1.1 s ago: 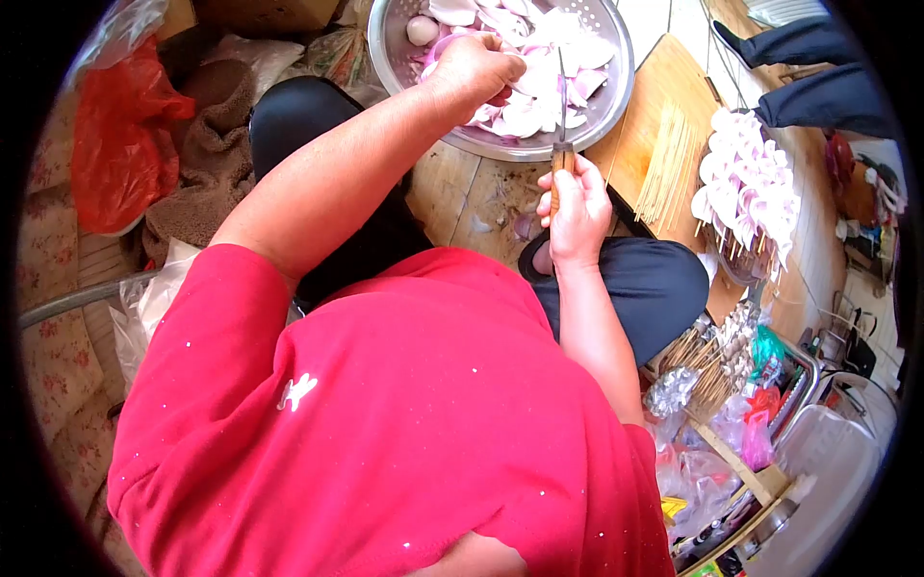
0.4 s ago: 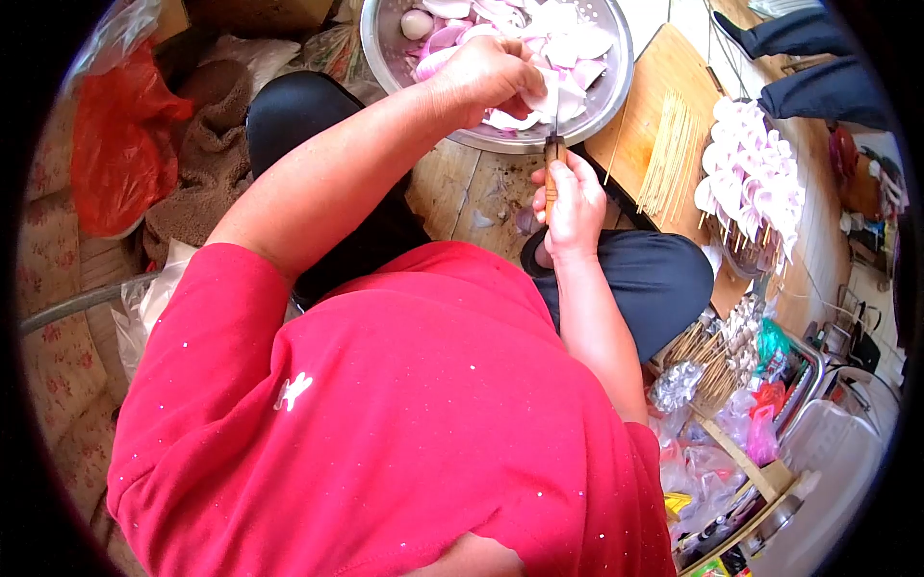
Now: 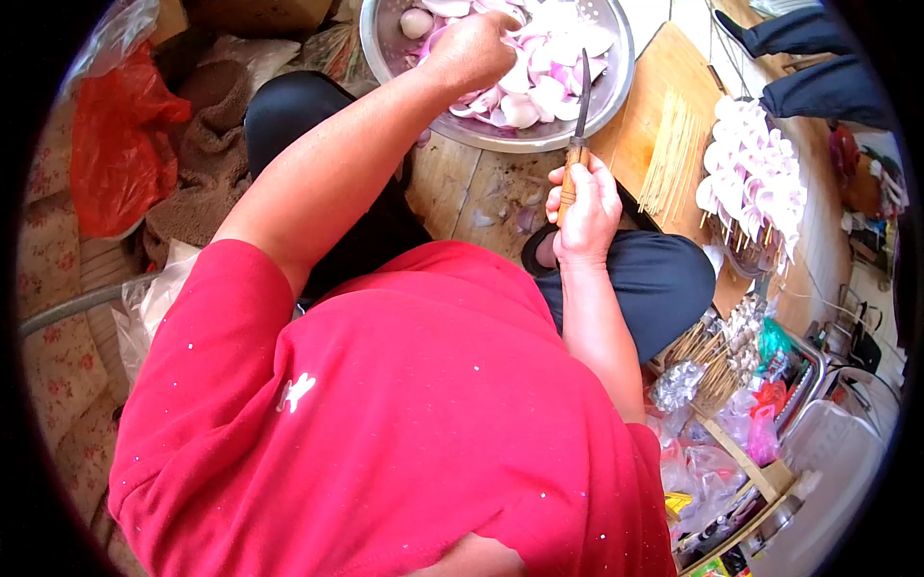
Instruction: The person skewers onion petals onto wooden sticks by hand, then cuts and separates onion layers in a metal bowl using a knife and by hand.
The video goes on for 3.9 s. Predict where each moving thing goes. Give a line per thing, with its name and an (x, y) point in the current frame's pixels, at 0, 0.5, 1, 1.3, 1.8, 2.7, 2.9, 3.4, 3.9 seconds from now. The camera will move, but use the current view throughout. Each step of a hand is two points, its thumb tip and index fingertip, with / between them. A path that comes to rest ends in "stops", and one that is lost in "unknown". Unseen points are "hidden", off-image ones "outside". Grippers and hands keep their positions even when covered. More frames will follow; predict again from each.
wooden-handled knife: (577, 140) (565, 144) (548, 138) (551, 141) (547, 143) (562, 143) (574, 138) (554, 146) (552, 146)
pale onion piece: hidden hidden (514, 41) (526, 59) (531, 62) (549, 100) hidden hidden hidden
left hand: (506, 48)/(516, 24) (496, 58)/(495, 43) (507, 40)/(500, 30) (512, 53)/(512, 50) (520, 57)/(511, 42) (528, 105)/(530, 98) (541, 88)/(538, 82) (536, 57)/(531, 52) (536, 60)/(524, 54)
right hand: (579, 164)/(572, 153) (567, 168)/(562, 157) (550, 166)/(548, 152) (551, 171)/(552, 153) (545, 172)/(549, 154) (562, 165)/(555, 156) (575, 162)/(569, 150) (554, 175)/(556, 157) (556, 173)/(551, 156)

